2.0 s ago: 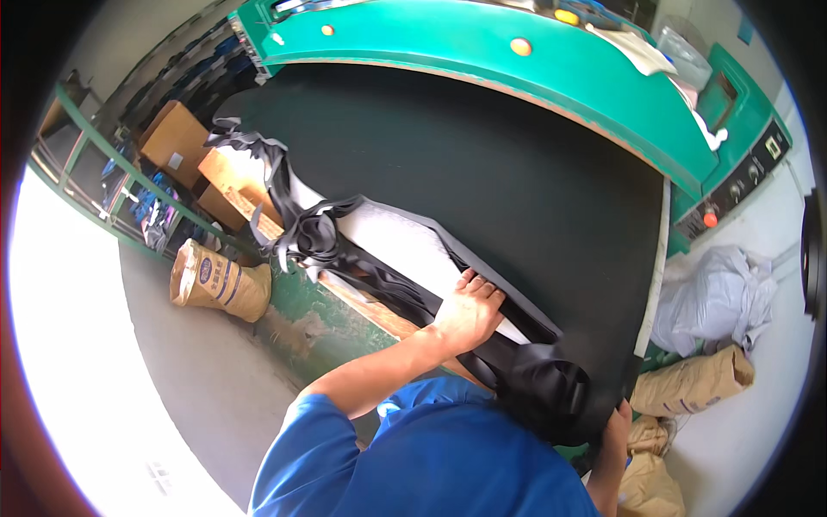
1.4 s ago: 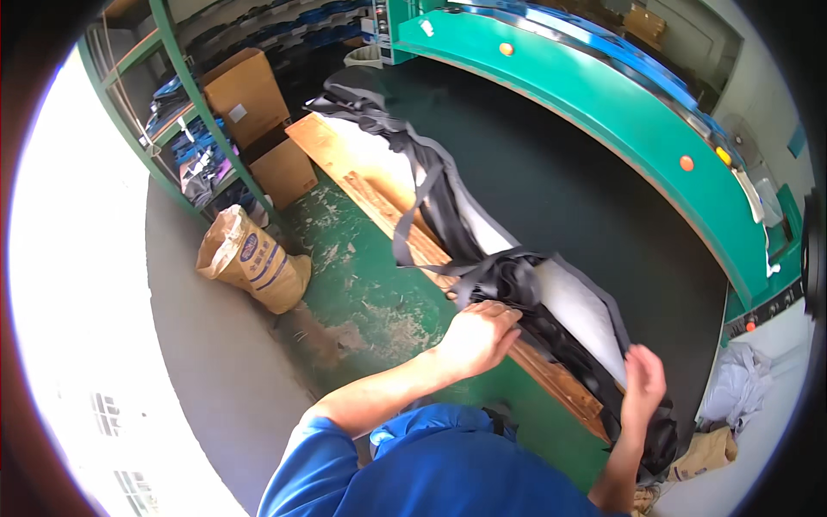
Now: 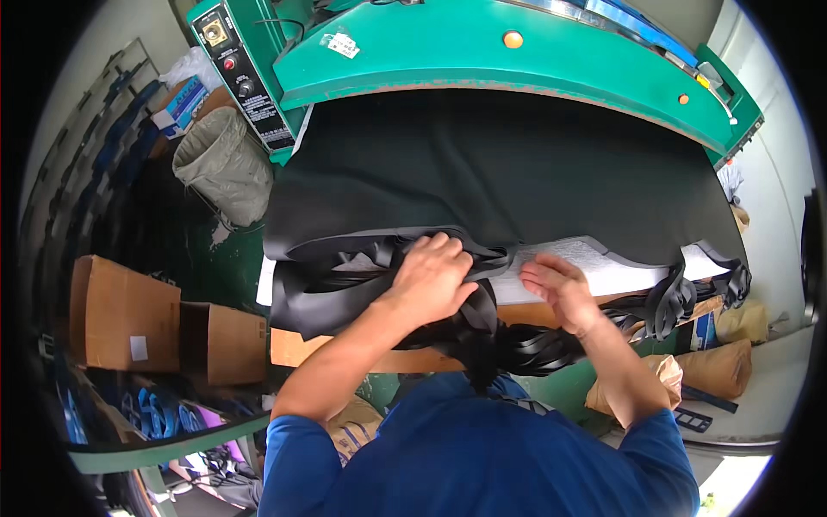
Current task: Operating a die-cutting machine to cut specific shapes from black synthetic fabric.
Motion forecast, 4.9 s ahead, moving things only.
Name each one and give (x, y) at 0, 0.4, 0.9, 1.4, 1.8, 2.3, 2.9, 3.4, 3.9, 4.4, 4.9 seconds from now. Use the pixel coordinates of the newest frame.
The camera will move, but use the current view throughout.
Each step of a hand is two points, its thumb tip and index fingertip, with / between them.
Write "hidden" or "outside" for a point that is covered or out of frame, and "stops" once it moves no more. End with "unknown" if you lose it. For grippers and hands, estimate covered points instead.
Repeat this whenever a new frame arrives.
stack of black synthetic fabric sheets: (498, 194) (479, 188) (466, 190) (458, 176) (462, 181) (469, 176) (468, 166) (448, 174) (445, 188) (451, 189) (453, 181)
left hand: (473, 289)/(463, 268) (315, 177)/(305, 173) (314, 154)/(316, 169) (300, 141)/(320, 149) (314, 156)/(324, 162) (307, 174)/(312, 184) (313, 187)/(325, 191) (290, 193)/(304, 190) (300, 206)/(311, 210) (298, 202)/(309, 206) (346, 189)/(349, 200)
right hand: (539, 277)/(534, 268) (523, 258)/(511, 252) (537, 234)/(518, 229) (505, 242)/(479, 241) (497, 252)/(478, 251) (492, 248)/(479, 244) (468, 207)/(452, 202) (432, 288)/(421, 268) (484, 298)/(475, 288) (525, 274)/(513, 267) (532, 247)/(520, 246)

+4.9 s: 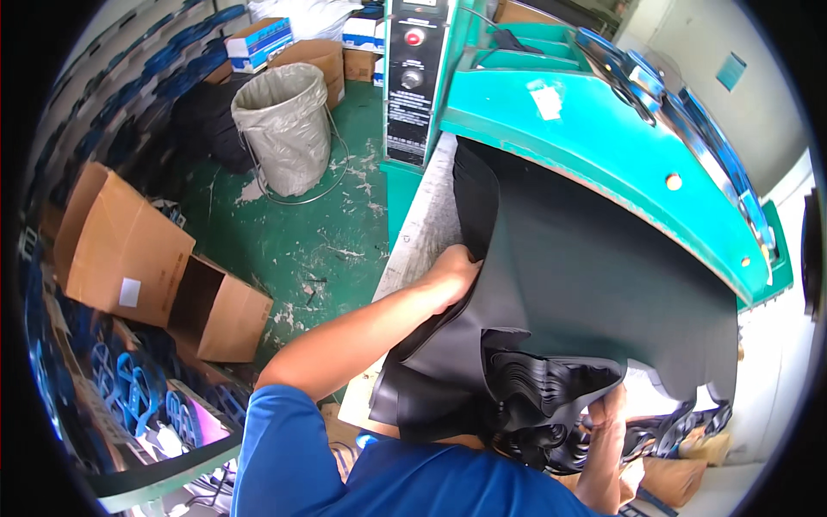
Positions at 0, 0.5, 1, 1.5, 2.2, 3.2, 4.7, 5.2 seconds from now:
stack of black synthetic fabric sheets: (581, 291) (579, 283) (598, 288) (607, 278) (594, 264) (594, 312) (629, 297) (634, 305)
left hand: (488, 262)/(476, 268) (474, 261)/(466, 270) (520, 278)/(517, 279) (525, 312)/(525, 317) (493, 171)/(492, 186) (456, 297)/(461, 297) (442, 283)/(444, 287) (424, 300)/(429, 305)
right hand: (609, 362)/(598, 356) (610, 368)/(601, 368) (640, 346)/(638, 344) (511, 250)/(526, 234) (490, 252)/(500, 257) (602, 387)/(607, 379) (591, 337)/(591, 335) (589, 358)/(591, 348)

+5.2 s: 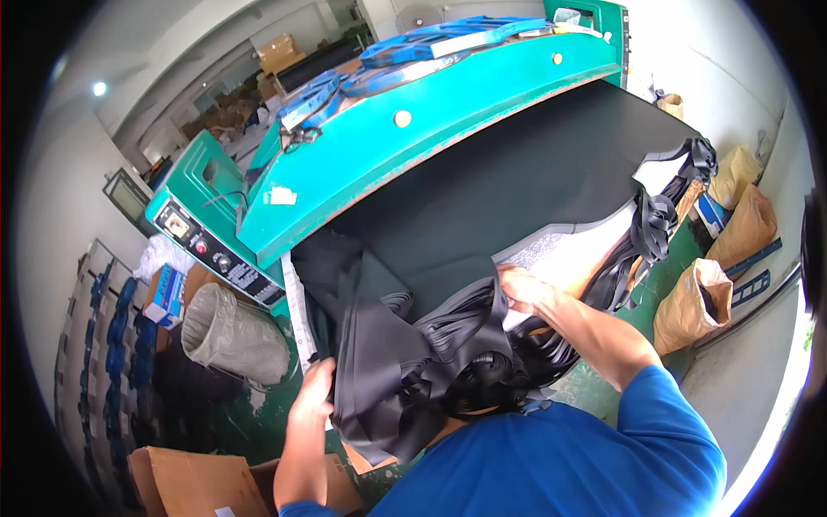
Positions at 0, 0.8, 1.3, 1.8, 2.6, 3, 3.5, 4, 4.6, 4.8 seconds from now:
stack of black synthetic fabric sheets: (472, 213) (469, 229) (461, 235) (402, 280) (417, 276) (437, 258) (495, 215) (530, 193) (506, 196) (528, 180)
left hand: (332, 366)/(343, 365) (334, 395)/(348, 386) (334, 400)/(338, 401) (348, 394)/(358, 382) (343, 379)/(334, 375) (336, 376)/(340, 368) (473, 323)/(470, 309) (624, 216)/(619, 201) (607, 206)/(596, 201) (597, 207)/(592, 206)
right hand: (490, 281)/(483, 274) (486, 300)/(477, 297) (497, 284)/(489, 279) (447, 285)/(443, 268) (378, 373)/(369, 353) (422, 356)/(412, 332) (645, 175)/(645, 176) (624, 181)/(621, 183) (627, 164)/(623, 166) (623, 169)/(623, 172)

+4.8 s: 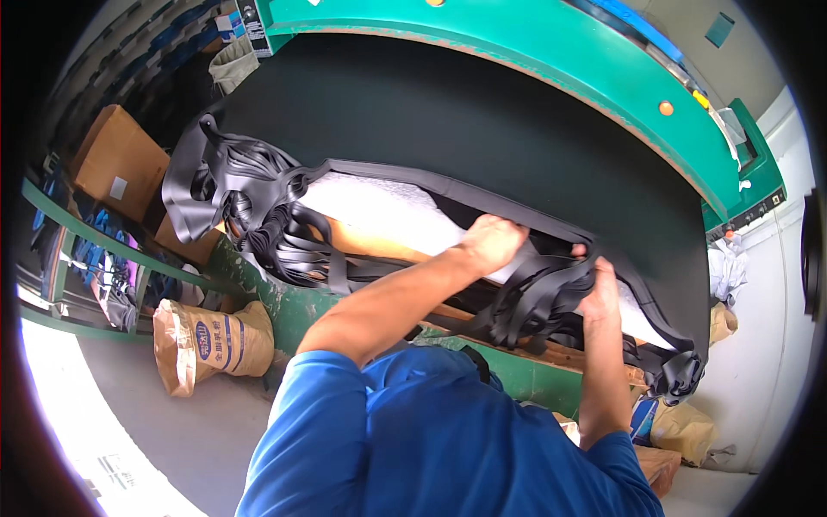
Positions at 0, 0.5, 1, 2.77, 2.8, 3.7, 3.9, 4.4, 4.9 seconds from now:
stack of black synthetic fabric sheets: (478, 136) (477, 130) (467, 133) (296, 84) (299, 81) (306, 81) (286, 70) (316, 102) (310, 103)
left hand: (517, 240)/(516, 234) (535, 243)/(526, 238) (481, 234)/(487, 225) (281, 98)/(286, 103) (287, 94)/(293, 98) (320, 62)/(322, 66) (312, 56)/(314, 60) (254, 119)/(264, 120) (226, 131)/(242, 137)
right hand: (586, 249)/(580, 250) (554, 258)/(552, 237) (562, 283)/(559, 274) (255, 109)/(260, 102) (252, 106)/(255, 100) (236, 115)/(241, 115) (213, 109)/(215, 110) (235, 101)/(249, 91) (290, 133)/(308, 131)

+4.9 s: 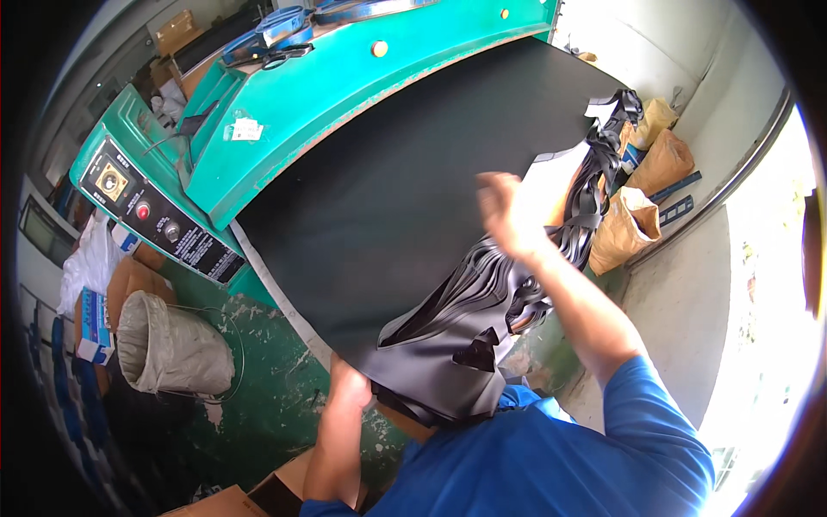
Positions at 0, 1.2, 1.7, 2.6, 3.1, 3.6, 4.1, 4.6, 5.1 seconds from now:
stack of black synthetic fabric sheets: (426, 194) (409, 153) (405, 149) (402, 153) (402, 153) (402, 164) (405, 167) (428, 174) (473, 156)
left hand: (365, 325)/(369, 316) (307, 308)/(315, 289) (319, 316)/(324, 298) (329, 318)/(321, 304) (338, 322)/(333, 308) (325, 349)/(344, 334) (334, 349)/(355, 341) (352, 364)/(348, 347) (507, 217)/(488, 176)
right hand: (489, 204)/(488, 193) (489, 199)/(481, 191) (478, 192)/(470, 195) (484, 183)/(470, 183) (483, 191)/(478, 192) (497, 202)/(494, 201) (500, 215)/(493, 213) (528, 232)/(517, 234) (598, 123)/(593, 117)

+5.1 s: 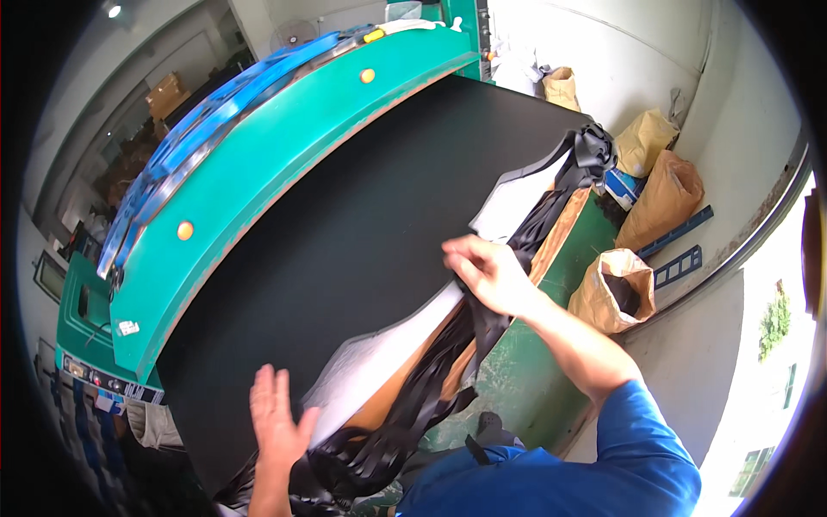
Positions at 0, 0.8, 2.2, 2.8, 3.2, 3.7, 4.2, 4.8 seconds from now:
large blue cutting die frame: (213, 116) (213, 116) (213, 116) (227, 109) (210, 120) (325, 86) (464, 103) (466, 157)
left hand: (306, 415)/(275, 379) (306, 417)/(265, 396) (174, 131)/(169, 145) (219, 127)/(200, 136) (204, 123)/(189, 134) outside (460, 6)/outside (459, 178)/(424, 173)
right hand: (454, 261)/(449, 247) (486, 150)/(482, 133) (607, 129)/(613, 137) (542, 83)/(540, 82) (527, 88)/(525, 87) (448, 3)/outside (521, 69)/(528, 82) (482, 128)/(491, 137)

